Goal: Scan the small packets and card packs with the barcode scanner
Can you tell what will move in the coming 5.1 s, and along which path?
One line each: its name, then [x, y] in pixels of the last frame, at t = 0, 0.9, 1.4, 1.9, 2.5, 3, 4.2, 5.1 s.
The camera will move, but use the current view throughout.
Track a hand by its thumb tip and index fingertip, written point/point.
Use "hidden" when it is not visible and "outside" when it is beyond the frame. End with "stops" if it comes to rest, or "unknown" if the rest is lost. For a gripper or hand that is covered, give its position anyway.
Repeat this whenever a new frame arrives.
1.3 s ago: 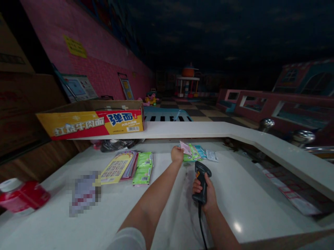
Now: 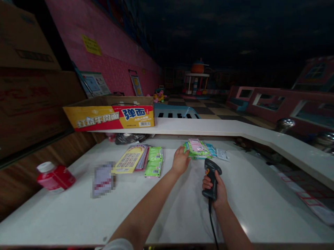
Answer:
black barcode scanner: [211, 176] [211, 177] [211, 178] [210, 179] [193, 192] [197, 190] [215, 174] [215, 175]
small green packet: [156, 153] [155, 153] [160, 160] [162, 160] [158, 162] [158, 162] [190, 145] [193, 146]
left hand: [189, 158]/[189, 151] [164, 167]/[161, 158] [164, 167]/[159, 165] [157, 166]/[159, 159] [158, 168]/[156, 169] [158, 168]/[156, 168] [187, 147]/[187, 148] [168, 168]/[166, 162]
right hand: [213, 171]/[208, 172] [212, 173]/[209, 174] [212, 173]/[209, 175] [212, 172]/[207, 174] [189, 185]/[186, 189] [196, 182]/[191, 185] [217, 168]/[212, 170] [217, 169]/[212, 170]

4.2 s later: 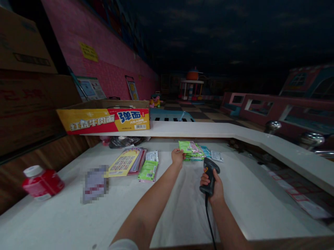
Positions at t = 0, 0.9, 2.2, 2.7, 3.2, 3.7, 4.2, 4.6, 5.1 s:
black barcode scanner: [210, 174] [210, 176] [196, 185] [180, 201] [189, 188] [201, 180] stops
small green packet: [148, 170] [144, 173] [153, 170] [148, 168] [148, 168] [153, 167] [185, 146] [189, 145] [189, 146]
left hand: [183, 150]/[182, 150] [163, 170]/[161, 164] [147, 173]/[148, 170] [141, 173]/[141, 172] [141, 172]/[142, 172] [150, 168]/[148, 168] [184, 149]/[181, 148] [183, 147]/[182, 148] [177, 160]/[179, 158]
right hand: [212, 169]/[207, 171] [211, 170]/[207, 171] [192, 178]/[189, 181] [173, 195]/[174, 199] [186, 181]/[183, 186] [202, 173]/[197, 176] stops

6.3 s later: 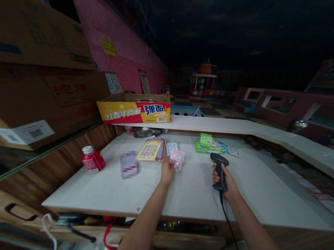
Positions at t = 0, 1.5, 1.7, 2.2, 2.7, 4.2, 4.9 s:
black barcode scanner: [220, 170] [210, 169] [213, 168] [219, 164] [217, 164] [218, 165] [205, 174]
small pink packet: [177, 160] [173, 157] [175, 157] [199, 140] [207, 137] stops
small silver-white packet: [172, 147] [172, 147] [172, 147] [172, 147] [172, 147] [179, 157] [179, 156]
left hand: [174, 162]/[173, 157] [172, 157]/[170, 157] [175, 156]/[171, 158] [197, 143]/[193, 142] [204, 138]/[202, 139] [180, 159]/[175, 154] [176, 155]/[175, 154]
right hand: [219, 164]/[215, 167] [209, 164]/[204, 166] [212, 162]/[206, 165] [220, 158]/[213, 160] [219, 157]/[211, 160] [218, 160]/[212, 161] [198, 173]/[198, 173]

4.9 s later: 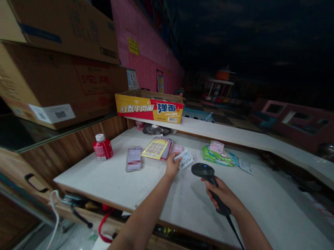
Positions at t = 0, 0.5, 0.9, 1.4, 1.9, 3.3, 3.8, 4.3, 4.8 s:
black barcode scanner: [210, 183] [209, 185] [211, 181] [225, 180] [226, 178] [226, 178] [225, 178] [224, 179] [213, 184]
small silver-white packet: [184, 158] [184, 159] [184, 159] [184, 161] [202, 150] [214, 143] [195, 145] stops
small pink packet: [178, 149] [178, 149] [178, 149] [178, 149] [178, 149] [178, 149] [181, 150] [186, 160] [182, 154]
left hand: [182, 157]/[181, 156] [181, 158]/[181, 155] [181, 158]/[181, 156] [182, 156]/[180, 158] [198, 150]/[195, 150] [202, 147]/[202, 147] [183, 153]/[182, 152] [184, 160]/[182, 155] [178, 154]/[177, 155]
right hand: [203, 181]/[203, 181] [202, 185]/[205, 187] [204, 179]/[205, 180] [226, 174]/[220, 175] [228, 172]/[221, 174] [227, 172]/[220, 173] [227, 173]/[220, 173] [224, 173]/[219, 174] [210, 176]/[206, 180]

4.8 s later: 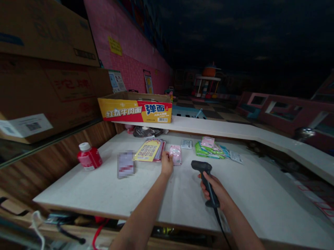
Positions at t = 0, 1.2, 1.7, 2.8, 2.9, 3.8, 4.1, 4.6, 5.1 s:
black barcode scanner: [206, 179] [217, 174] [216, 173] [217, 174] [217, 175] [218, 176] [216, 178] [195, 193] [189, 192]
small pink packet: [175, 154] [179, 158] [190, 143] [190, 148] stops
yellow card pack: [148, 150] [148, 150] [148, 150] [146, 152] [141, 152] [155, 151] [161, 153] stops
left hand: [171, 155]/[170, 155] [175, 155]/[172, 155] [186, 143]/[186, 141] [168, 149]/[169, 145] [158, 150]/[158, 146] [152, 159]/[150, 157] [157, 163]/[155, 161] unknown
right hand: [203, 172]/[199, 176] [218, 167]/[212, 170] [217, 166]/[211, 168] [216, 169]/[212, 170] [216, 170]/[212, 171] [216, 171]/[213, 172] [214, 171]/[211, 173] [188, 189]/[189, 190] [181, 189]/[185, 192]

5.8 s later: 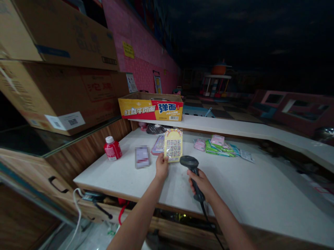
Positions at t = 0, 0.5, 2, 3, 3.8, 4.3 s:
black barcode scanner: [194, 174] [225, 170] [234, 171] [233, 172] [198, 180] [196, 178]
yellow card pack: [173, 146] [183, 152] [208, 161] stops
purple card pack: [158, 144] [158, 144] [169, 142] [174, 142] [171, 144] [170, 144]
left hand: [169, 156]/[168, 155] [175, 157]/[174, 154] [177, 150]/[177, 147] [170, 154]/[168, 152] stops
right hand: [187, 170]/[190, 175] [223, 164]/[217, 165] [236, 166]/[229, 168] [232, 167]/[227, 168] [191, 175]/[193, 179] [189, 174]/[193, 179]

